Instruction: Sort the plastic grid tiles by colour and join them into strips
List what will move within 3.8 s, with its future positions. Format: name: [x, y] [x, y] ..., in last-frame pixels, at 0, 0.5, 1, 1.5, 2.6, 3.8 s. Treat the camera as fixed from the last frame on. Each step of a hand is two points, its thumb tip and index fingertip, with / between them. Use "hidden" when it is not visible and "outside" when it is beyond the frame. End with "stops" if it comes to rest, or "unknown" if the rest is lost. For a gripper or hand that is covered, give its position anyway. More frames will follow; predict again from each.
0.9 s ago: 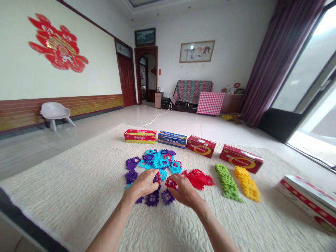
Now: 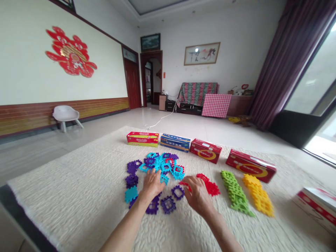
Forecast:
red window grid tile: [149, 177] [148, 175] [147, 172] [167, 181] hidden hidden
left hand: [163, 182]/[161, 172] [146, 179]/[149, 170] [149, 173]/[151, 165] [166, 174]/[169, 169] [180, 176]/[181, 168] [164, 170]/[169, 167]
right hand: [187, 187]/[181, 182] [164, 192]/[158, 188] [156, 186]/[154, 175] [169, 186]/[167, 172] [193, 178]/[188, 169] [189, 170]/[182, 164]

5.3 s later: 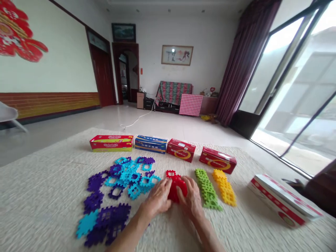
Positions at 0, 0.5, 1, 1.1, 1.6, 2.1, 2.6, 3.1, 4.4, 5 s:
left hand: [166, 201]/[172, 181] [168, 197]/[173, 182] [165, 194]/[171, 178] [165, 193]/[170, 178] [167, 176]/[170, 169] [175, 174]/[177, 172] [157, 170]/[159, 168] [157, 179]/[157, 173] [171, 173]/[172, 171] [171, 171]/[173, 170]
right hand: [179, 187]/[179, 178] [178, 197]/[176, 181] [178, 195]/[178, 180] [178, 195]/[178, 181] [178, 197]/[177, 180] [178, 195]/[178, 179] [178, 194]/[179, 179] [178, 194]/[179, 179] stops

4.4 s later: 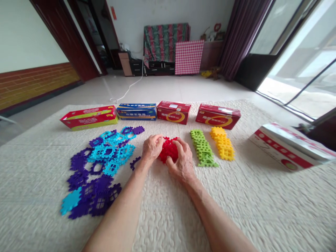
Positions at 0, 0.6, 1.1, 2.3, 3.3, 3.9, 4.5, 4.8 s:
bunch of red grid tiles: [169, 150] [168, 151] [169, 153] [164, 145] [164, 144] [161, 144] stops
left hand: [161, 138]/[163, 136] [162, 136]/[165, 135] [165, 141]/[168, 139] [154, 131]/[158, 128] [148, 123]/[150, 122] [159, 125]/[163, 125] [158, 126]/[162, 125] [155, 127]/[160, 127]
right hand: [171, 157]/[172, 142] [169, 156]/[173, 141] [171, 159]/[173, 143] [165, 152]/[166, 137] [168, 154]/[167, 138] [166, 151]/[164, 134] stops

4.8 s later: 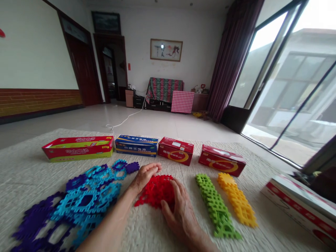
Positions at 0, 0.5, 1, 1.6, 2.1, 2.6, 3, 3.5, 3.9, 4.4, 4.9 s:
bunch of red grid tiles: [159, 191] [159, 191] [159, 191] [159, 192] [163, 195] [156, 194] [145, 202] stops
left hand: [158, 168]/[162, 167] [165, 168]/[168, 168] [165, 168]/[168, 171] [164, 166]/[167, 167] [163, 166]/[166, 166] [166, 171]/[168, 174] [162, 167]/[163, 173] [161, 165]/[163, 168] stops
right hand: [167, 201]/[169, 181] [166, 202]/[168, 181] [166, 203]/[168, 182] [167, 204]/[167, 188] [179, 176]/[182, 171] [168, 207]/[167, 194] [170, 199]/[165, 193] unknown

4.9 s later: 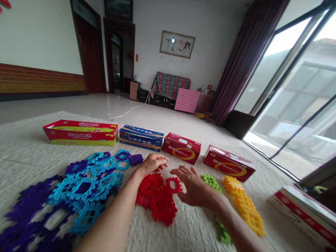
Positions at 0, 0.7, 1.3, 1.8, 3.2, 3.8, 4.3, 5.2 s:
red arch frame tile: [174, 185] [188, 175] [188, 174] [188, 174] hidden hidden hidden hidden
solid red tile: hidden hidden [171, 189] [177, 190] [189, 174] [189, 174] [189, 174] hidden
red grid tile: hidden hidden hidden hidden hidden [166, 181] [168, 183] [187, 175]
left hand: [168, 161]/[169, 162] [168, 162]/[169, 162] [166, 159]/[167, 159] [167, 159]/[167, 159] [162, 154]/[162, 153] [165, 159]/[167, 158] stops
right hand: [184, 192]/[170, 174] [192, 179]/[186, 166] [171, 192]/[164, 190] [190, 192]/[185, 191] [167, 188]/[158, 177] [172, 178]/[166, 180] [170, 191]/[168, 177] [185, 177]/[178, 167]

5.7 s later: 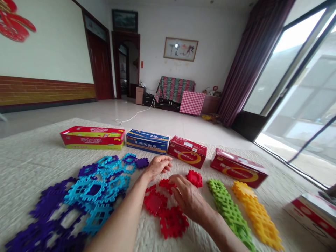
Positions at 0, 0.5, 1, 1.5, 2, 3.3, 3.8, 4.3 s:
bunch of red grid tiles: [165, 213] [165, 213] [165, 213] [165, 213] [165, 213] [173, 228] [173, 227] [171, 217]
red open frame tile: [168, 184] [188, 203] [189, 204] [195, 188] [193, 187] [198, 188] stops
left hand: [170, 163]/[172, 161] [172, 166]/[174, 162] [172, 165]/[174, 163] [172, 165]/[174, 162] [172, 165]/[173, 162] [157, 174]/[160, 170] [155, 177]/[157, 174] [163, 173]/[165, 169]
right hand: [175, 187]/[170, 187] [195, 193]/[189, 193] [199, 212]/[187, 203] [199, 194]/[192, 178] [196, 198]/[185, 185] [173, 226]/[169, 210] [175, 225]/[169, 212] [171, 230]/[168, 202]

